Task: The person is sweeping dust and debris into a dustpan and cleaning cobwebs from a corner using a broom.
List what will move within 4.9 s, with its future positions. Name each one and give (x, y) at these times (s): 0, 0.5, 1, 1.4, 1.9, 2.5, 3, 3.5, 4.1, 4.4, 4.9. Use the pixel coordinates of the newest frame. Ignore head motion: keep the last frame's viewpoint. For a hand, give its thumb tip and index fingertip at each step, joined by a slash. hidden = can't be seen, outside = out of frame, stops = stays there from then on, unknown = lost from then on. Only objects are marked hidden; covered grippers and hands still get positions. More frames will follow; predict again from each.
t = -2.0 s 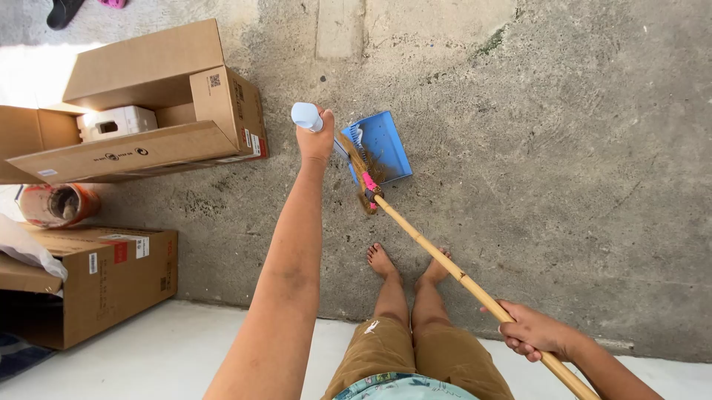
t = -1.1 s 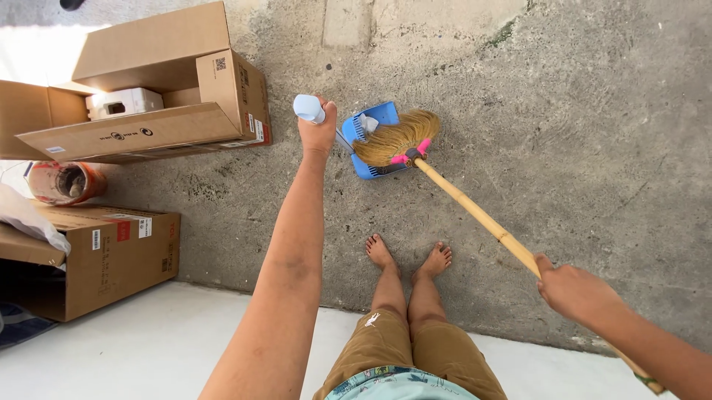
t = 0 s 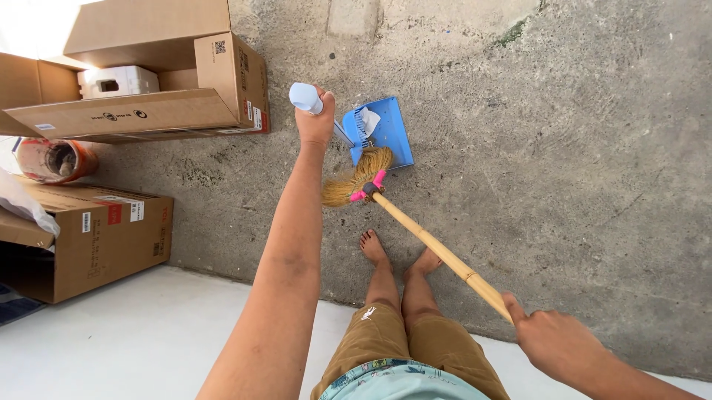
straw broom with bamboo handle and pink binding: (378, 198) (386, 157) (376, 150) (348, 190) (335, 223) (470, 140) (370, 209) (351, 219) (387, 218) (454, 179) (451, 177)
blue long-handled dustpan: (377, 134) (374, 136) (374, 134) (375, 135) (376, 142) (370, 156) (373, 165) (377, 168) (376, 168) (373, 174) (379, 175)
left hand: (330, 95)/(326, 101) (337, 98)/(333, 102) (337, 103)/(333, 108) (340, 101)/(334, 103) (343, 103)/(339, 106) (339, 134)/(334, 140) (342, 142)/(337, 145) (344, 146)/(340, 150) (345, 143)/(341, 148) (344, 145)/(340, 147) (334, 141)/(330, 148)
right hand: (538, 333)/(513, 291) (520, 252)/(528, 242) (433, 205)/(442, 203) (426, 240)/(434, 246) (436, 273)/(447, 278) (570, 221)/(580, 235) (455, 257)/(462, 265) (441, 277)/(446, 283) (520, 293)/(526, 295) (571, 268)/(588, 275) (541, 257)/(554, 268)

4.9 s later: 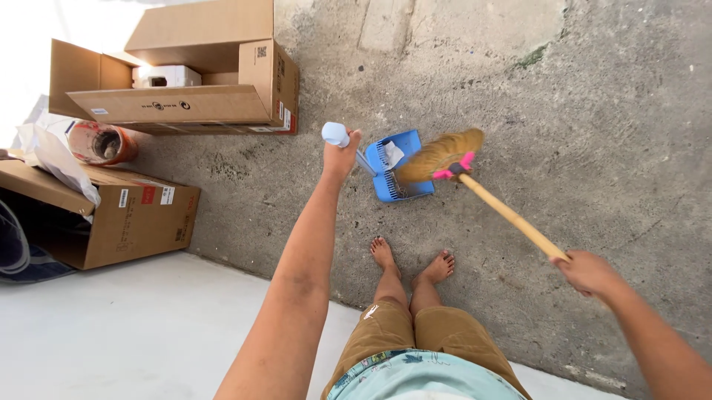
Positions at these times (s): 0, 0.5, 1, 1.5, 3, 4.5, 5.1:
straw broom with bamboo handle and pink binding: (465, 179) (566, 180) (543, 180) (428, 167) (389, 182) (459, 155) (434, 160)
blue long-handled dustpan: (397, 168) (409, 165) (402, 122) (393, 106) (391, 110) (384, 133) (354, 127)
left hand: (359, 133)/(354, 140) (328, 110)/(327, 115) (336, 74)/(333, 79) (363, 61)/(359, 66) (359, 71)/(356, 74) (299, 92)/(298, 95) (282, 87)/(281, 91)
right hand: (550, 260)/(563, 272) (598, 294)/(591, 291) (546, 255)/(544, 259) (447, 231)/(444, 240) (466, 302)/(471, 280) (520, 296)/(518, 295) (432, 232)/(432, 240)

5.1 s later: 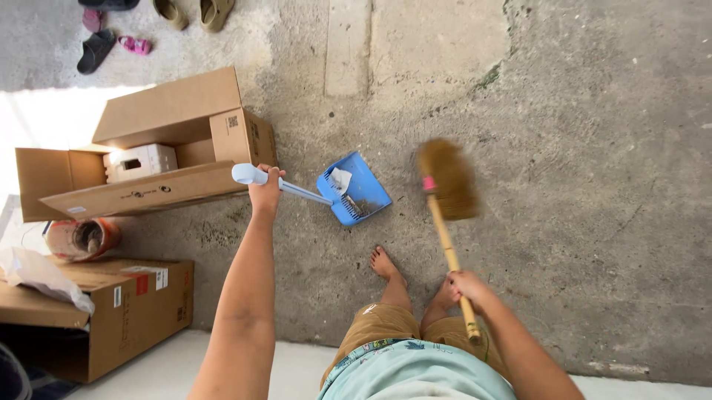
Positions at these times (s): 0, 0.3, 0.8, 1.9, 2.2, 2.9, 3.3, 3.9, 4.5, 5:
straw broom with bamboo handle and pink binding: (433, 201) (397, 186) (638, 77) outside outside outside outside outside outside outside
blue long-handled dustpan: (353, 191) (345, 184) (356, 128) (425, 31) (426, 16) (464, 14) (483, 39) (492, 60) (496, 57) (508, 18)
left hand: (276, 168)/(275, 172) (259, 146)/(258, 149) (252, 109)/(251, 112) (320, 68)/(321, 71) (344, 70)/(345, 74) (458, 110)/(457, 114) (482, 127)/(485, 131) (502, 155)/(507, 158) (507, 152)/(509, 155) (492, 114)/(492, 118)
right hand: (448, 272)/(449, 280) (496, 268)/(478, 270) (629, 136)/(628, 144) outside outside outside outside outside outside outside

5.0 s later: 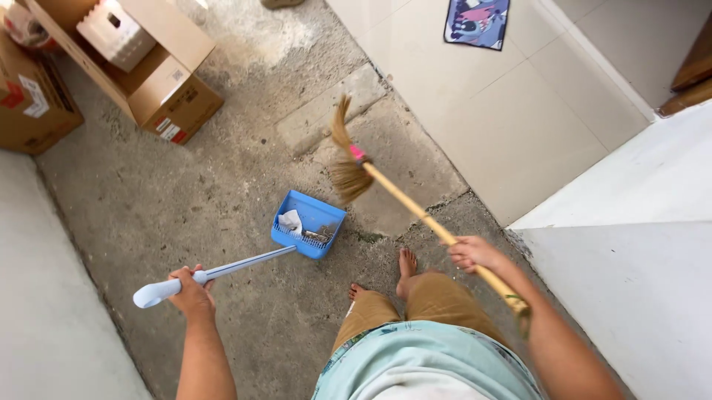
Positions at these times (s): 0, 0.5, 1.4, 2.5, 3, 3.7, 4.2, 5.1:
straw broom with bamboo handle and pink binding: (369, 168) (625, 141) (444, 63) (391, 90) (475, 193) (414, 185) (395, 232) (453, 119)
blue long-handled dustpan: (307, 226) (353, 195) (379, 184) (354, 220) (341, 279) (328, 322) (305, 296) (242, 283)
left hand: (183, 266)/(185, 268) (226, 255)/(227, 258) (276, 277)/(280, 278) (292, 370)/(294, 370) outside outside outside outside
right hand: (450, 251)/(440, 247) (602, 186)/(606, 187) (552, 122)/(542, 125) (488, 135)/(479, 137) (465, 227)/(469, 229) (500, 245)/(511, 249) (416, 248)/(425, 246) (457, 145)/(464, 144)

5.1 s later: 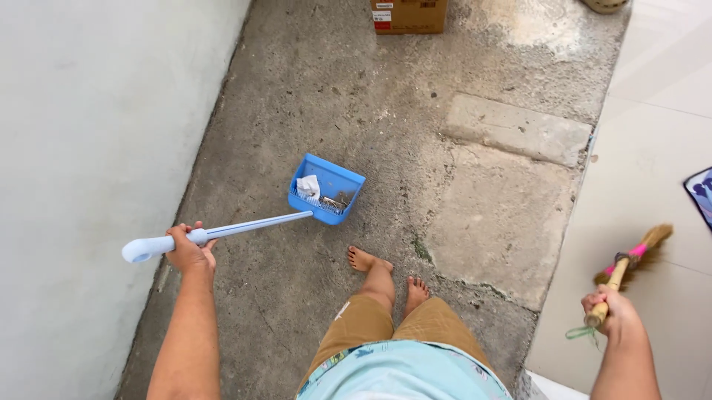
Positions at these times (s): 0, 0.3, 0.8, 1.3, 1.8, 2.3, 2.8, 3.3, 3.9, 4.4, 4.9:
straw broom with bamboo handle and pink binding: (622, 266) (473, 178) (450, 105) (506, 63) (421, 59) (520, 34) (372, 66) outside (364, 73) (362, 94) (351, 77)
blue long-handled dustpan: (325, 191) (322, 180) (305, 158) (316, 132) (325, 113) (320, 110) (309, 120) (297, 114) (292, 122) (291, 127) (290, 133)
left hand: (176, 224)/(181, 226) (187, 203)/(187, 206) (200, 176)/(199, 179) (197, 162)/(193, 163) (212, 142)/(211, 144) (207, 149)/(205, 151) (211, 159)/(210, 161) (222, 145)/(221, 148) (233, 127)/(232, 131) (238, 121)/(239, 124) (236, 117)/(240, 122)
right hand: (594, 285)/(602, 293) (454, 238)/(460, 237) (526, 211)/(519, 216) (504, 108)/(508, 108) (538, 118)/(530, 126) (520, 75)/(524, 76) (460, 101)/(459, 110) (378, 33)/(381, 37) (470, 73)/(474, 74) (415, 127)/(417, 132) (467, 82)/(466, 95)

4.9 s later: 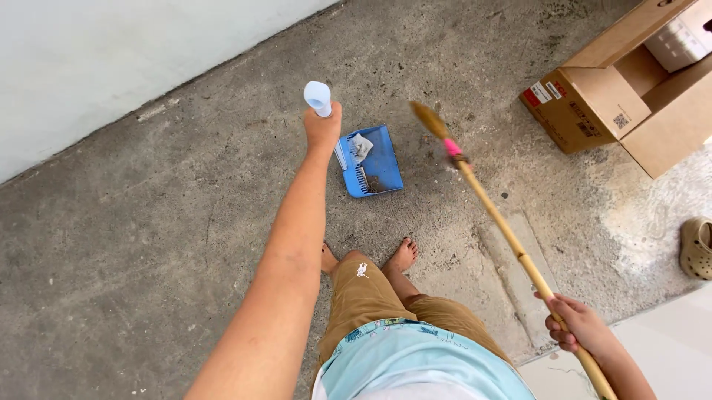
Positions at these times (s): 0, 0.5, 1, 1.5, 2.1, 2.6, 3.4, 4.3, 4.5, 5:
straw broom with bamboo handle and pink binding: (465, 169) (411, 190) (492, 183) (407, 198) (503, 199) (362, 212) (353, 220) (300, 217) (316, 213) (476, 151)
blue long-handled dustpan: (368, 162) (368, 165) (369, 166) (370, 165) (363, 167) (327, 168) (314, 180) (276, 190) (276, 188) (286, 174)
left hand: (335, 102)/(335, 108) (336, 105)/(336, 110) (337, 106)/(336, 111) (334, 110)/(334, 116) (266, 118)/(265, 123) (281, 131)/(279, 134) (280, 135)/(274, 125) (219, 150)/(219, 146) (222, 146)/(222, 141) (187, 118)/(182, 113)
right hand: (547, 297)/(533, 297) (454, 272)/(447, 272) (516, 277)/(515, 287) (499, 291)/(495, 294) (507, 259)/(509, 267) (430, 326)/(424, 325) (400, 319)/(397, 319) (360, 300)/(351, 299) (406, 324)/(392, 317) (495, 254)/(486, 250)

